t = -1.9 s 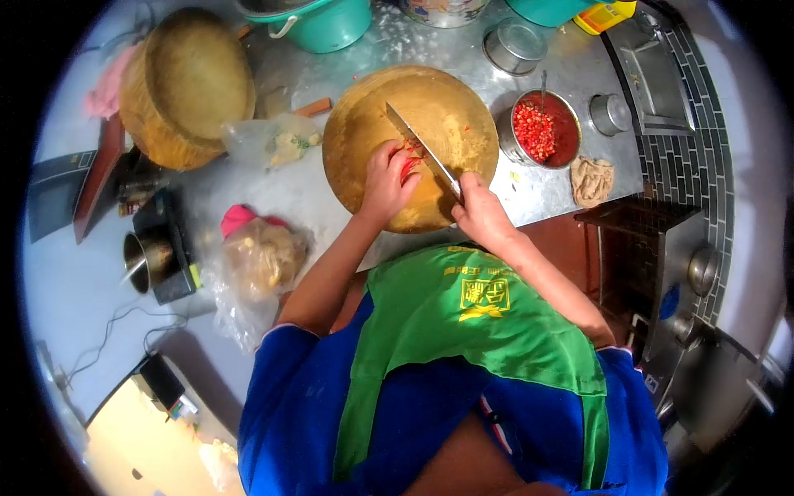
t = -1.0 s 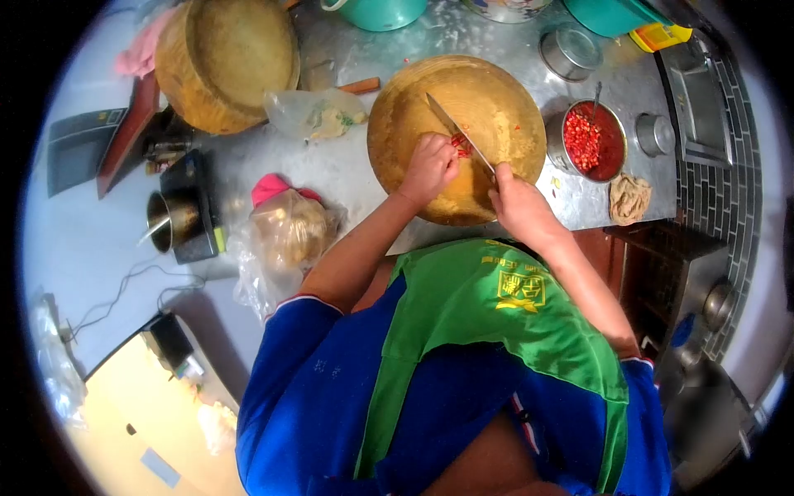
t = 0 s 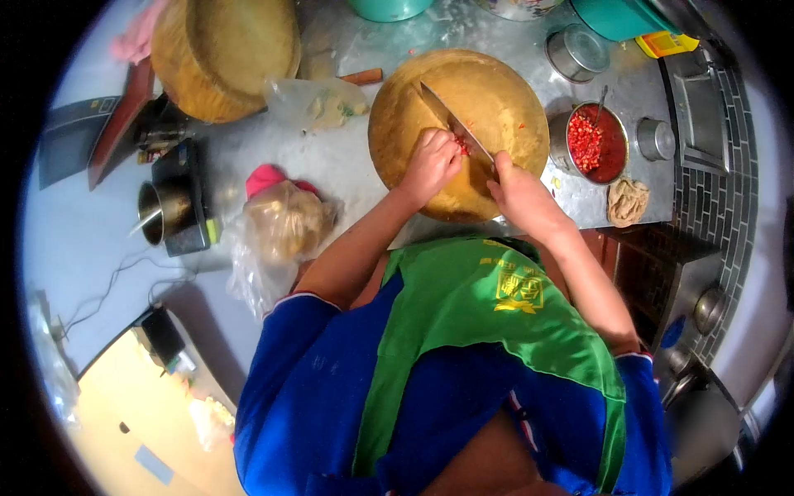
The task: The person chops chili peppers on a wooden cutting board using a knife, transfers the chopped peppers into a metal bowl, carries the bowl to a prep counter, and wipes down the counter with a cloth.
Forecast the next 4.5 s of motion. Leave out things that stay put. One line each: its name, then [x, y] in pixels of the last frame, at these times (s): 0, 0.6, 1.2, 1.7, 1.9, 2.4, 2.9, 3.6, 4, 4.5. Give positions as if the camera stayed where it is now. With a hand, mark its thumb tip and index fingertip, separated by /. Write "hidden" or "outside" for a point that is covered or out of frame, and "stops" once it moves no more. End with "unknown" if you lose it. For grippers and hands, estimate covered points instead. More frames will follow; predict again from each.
steel cleaver with wooden handle: [458, 126] [459, 125] [449, 125] [449, 124] [448, 125] [441, 124] [442, 126] [436, 127] [436, 127] [449, 123]
bunch of red chili peppers: [462, 146] [456, 141] [456, 148] [456, 146] [453, 145] [455, 146] [456, 146] [452, 145] [451, 145] [443, 154]
left hand: [456, 155]/[456, 151] [452, 164]/[449, 158] [453, 159]/[452, 154] [454, 162]/[453, 157] [450, 165]/[447, 160] [450, 162]/[448, 156] [450, 165]/[448, 158] [446, 166]/[445, 161] [444, 164]/[444, 160] [433, 149]/[433, 139]
right hand: [496, 183]/[503, 170] [487, 184]/[496, 174] [485, 181]/[491, 171] [486, 179]/[491, 170] [485, 182]/[490, 170] [485, 181]/[485, 169] [479, 181]/[485, 168] [479, 183]/[484, 171] [473, 183]/[480, 169] [476, 182]/[486, 172]

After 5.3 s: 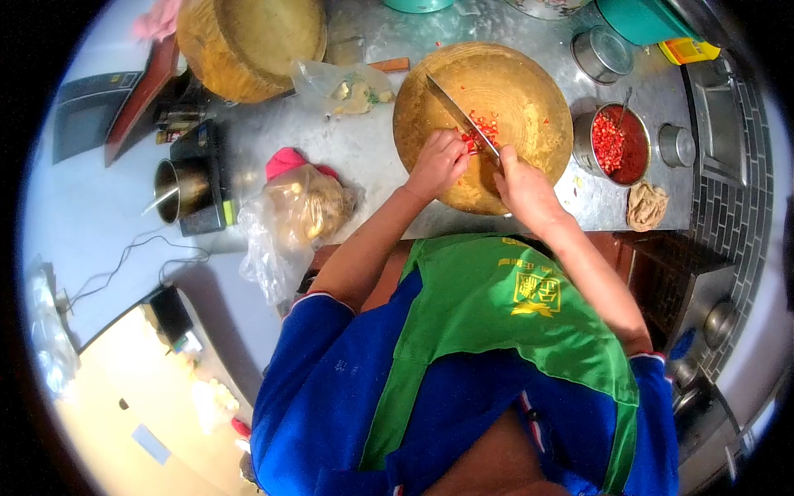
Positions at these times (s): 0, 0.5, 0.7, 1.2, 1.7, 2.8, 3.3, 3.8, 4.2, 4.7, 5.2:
steel cleaver with wooden handle: [464, 117] [459, 123] [459, 124] [460, 124] [456, 125] [466, 123] [460, 124] [465, 122] [455, 131] stops
left hand: [466, 157]/[462, 151] [466, 155]/[462, 152] [467, 155]/[464, 150] [464, 160]/[462, 155] [463, 158]/[461, 153] [464, 154]/[464, 150] [460, 155]/[463, 150] [452, 164]/[451, 153] [456, 159]/[452, 150] [455, 158]/[453, 150] [447, 168]/[442, 159]
right hand: [502, 173]/[508, 163] [502, 179]/[505, 166] [507, 177]/[508, 165] [502, 181]/[505, 168] [499, 177]/[503, 165] [507, 177]/[512, 164] [500, 177]/[504, 163] [497, 177]/[505, 165] [495, 186]/[502, 174] [485, 187]/[496, 173] [488, 193]/[495, 179]

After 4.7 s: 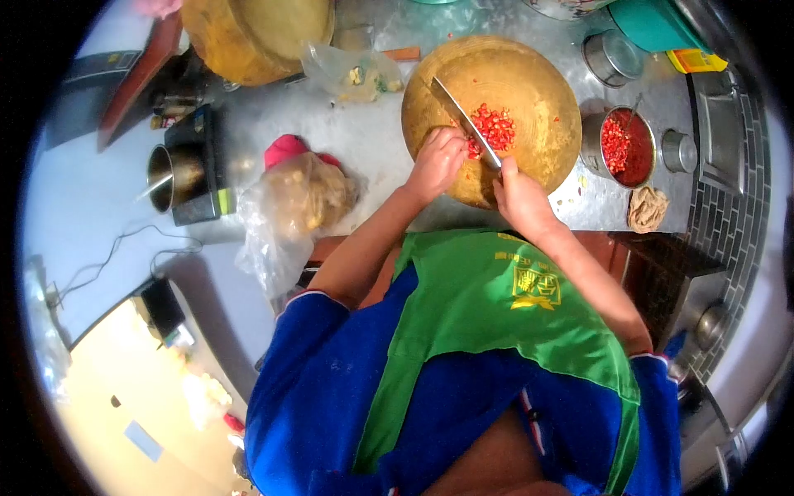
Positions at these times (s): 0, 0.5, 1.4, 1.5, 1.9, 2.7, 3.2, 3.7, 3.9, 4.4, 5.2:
steel cleaver with wooden handle: [468, 124] [467, 126] [466, 121] [465, 120] [462, 120] [456, 119] [454, 130] [457, 125] [455, 123] [447, 120] [469, 112]
left hand: [467, 152]/[465, 143] [458, 161]/[454, 152] [446, 167]/[441, 154] [449, 162]/[446, 150] [453, 155]/[451, 147] [452, 154]/[453, 145] [451, 159]/[449, 149] [453, 155]/[452, 147] [453, 155]/[450, 149] [453, 153]/[451, 149] [465, 151]/[462, 141]

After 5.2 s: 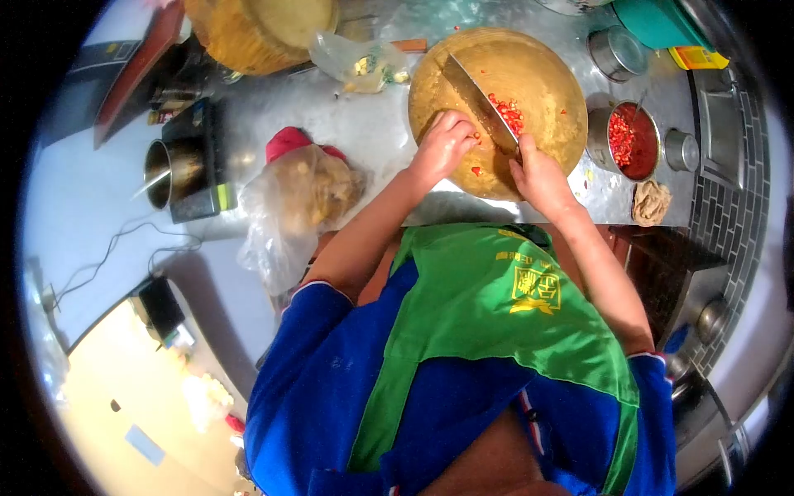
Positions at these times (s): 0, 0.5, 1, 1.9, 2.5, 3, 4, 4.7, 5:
steel cleaver with wooden handle: [480, 103] [471, 113] [466, 109] [466, 118] [464, 110] [459, 111] [452, 115] [460, 109] [469, 116]
left hand: [475, 143]/[472, 132] [464, 148]/[460, 139] [466, 147]/[462, 135] [468, 141]/[466, 136] [459, 145]/[457, 135] [461, 136]/[461, 133] [452, 142]/[451, 139] [456, 149]/[454, 145] [475, 172]/[473, 165]
right hand: [513, 162]/[523, 149] [512, 168]/[519, 158] [509, 165]/[514, 154] [505, 178]/[511, 163] [500, 169]/[508, 155] [499, 169]/[507, 153] [494, 170]/[501, 154] [498, 165]/[508, 153] [510, 173]/[520, 159]

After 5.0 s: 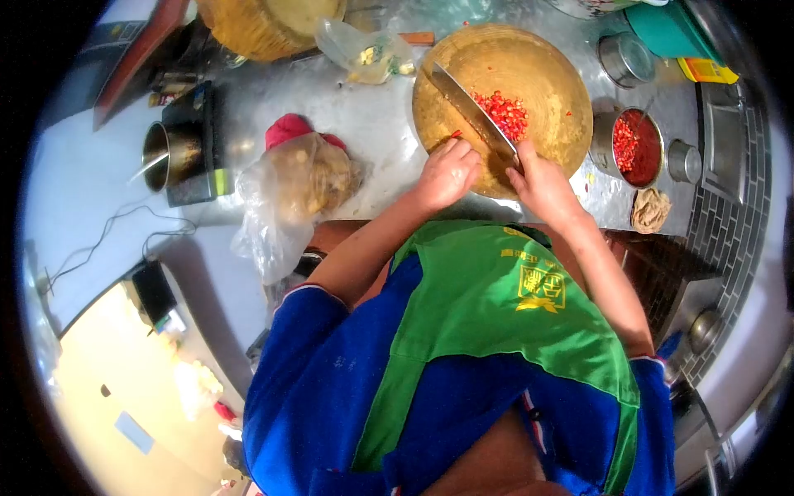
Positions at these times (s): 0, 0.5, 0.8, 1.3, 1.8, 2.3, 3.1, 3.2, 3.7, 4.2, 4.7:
steel cleaver with wooden handle: [474, 112] [459, 123] [463, 118] [586, 150] [542, 130] [508, 120] [688, 164] [692, 164] [679, 174] [643, 193] [661, 175]
bunch of red chili peppers: [502, 117] [496, 119] [497, 118] [504, 117] [513, 115] [492, 107] [643, 156] [632, 147] stops
left hand: [477, 169]/[475, 161] [456, 145]/[454, 141] [457, 143]/[456, 139] [487, 116]/[476, 88] [529, 126]/[518, 94] [508, 113]/[500, 92] [659, 156]/[655, 148] [662, 149]/[659, 141] [629, 165]/[630, 159] [574, 177]/[573, 170] [537, 203]/[537, 196]
right hand: [512, 171]/[523, 158] [501, 179]/[508, 169] [502, 174]/[509, 162] [577, 197]/[582, 197] [537, 180]/[543, 177] [495, 171]/[501, 168] [661, 198]/[669, 202] [665, 199]/[672, 203] [650, 217]/[659, 212] [625, 242]/[637, 229] [646, 210]/[644, 210]

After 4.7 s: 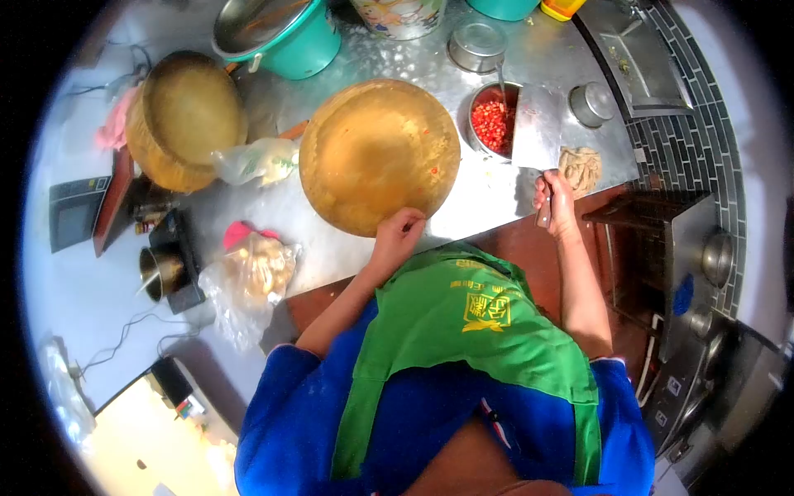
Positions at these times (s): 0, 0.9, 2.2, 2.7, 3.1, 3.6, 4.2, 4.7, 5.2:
steel cleaver with wooden handle: [537, 131] [369, 154] hidden hidden hidden hidden hidden hidden hidden
bunch of red chili peppers: [493, 125] [493, 125] [661, 286] [655, 379] [653, 407] [642, 438] [615, 468] outside outside
metal bowl of chopped chilies with spoon: [500, 122] [500, 122] [654, 283] [654, 378] [652, 406] [640, 437] [612, 471] outside outside
left hand: [420, 224]/[419, 219] [382, 269]/[380, 263] [581, 284]/[582, 281] [648, 294]/[646, 291] [677, 372]/[674, 369] [650, 390]/[650, 387] [650, 375]/[650, 375] [656, 391]/[656, 390] [645, 434]/[644, 433]
right hand: [545, 174]/[546, 176] [471, 167]/[476, 183] [651, 307]/[650, 307] [640, 390]/[640, 391] [640, 415]/[640, 416] [633, 441]/[633, 443] [614, 475]/[613, 476] outside outside

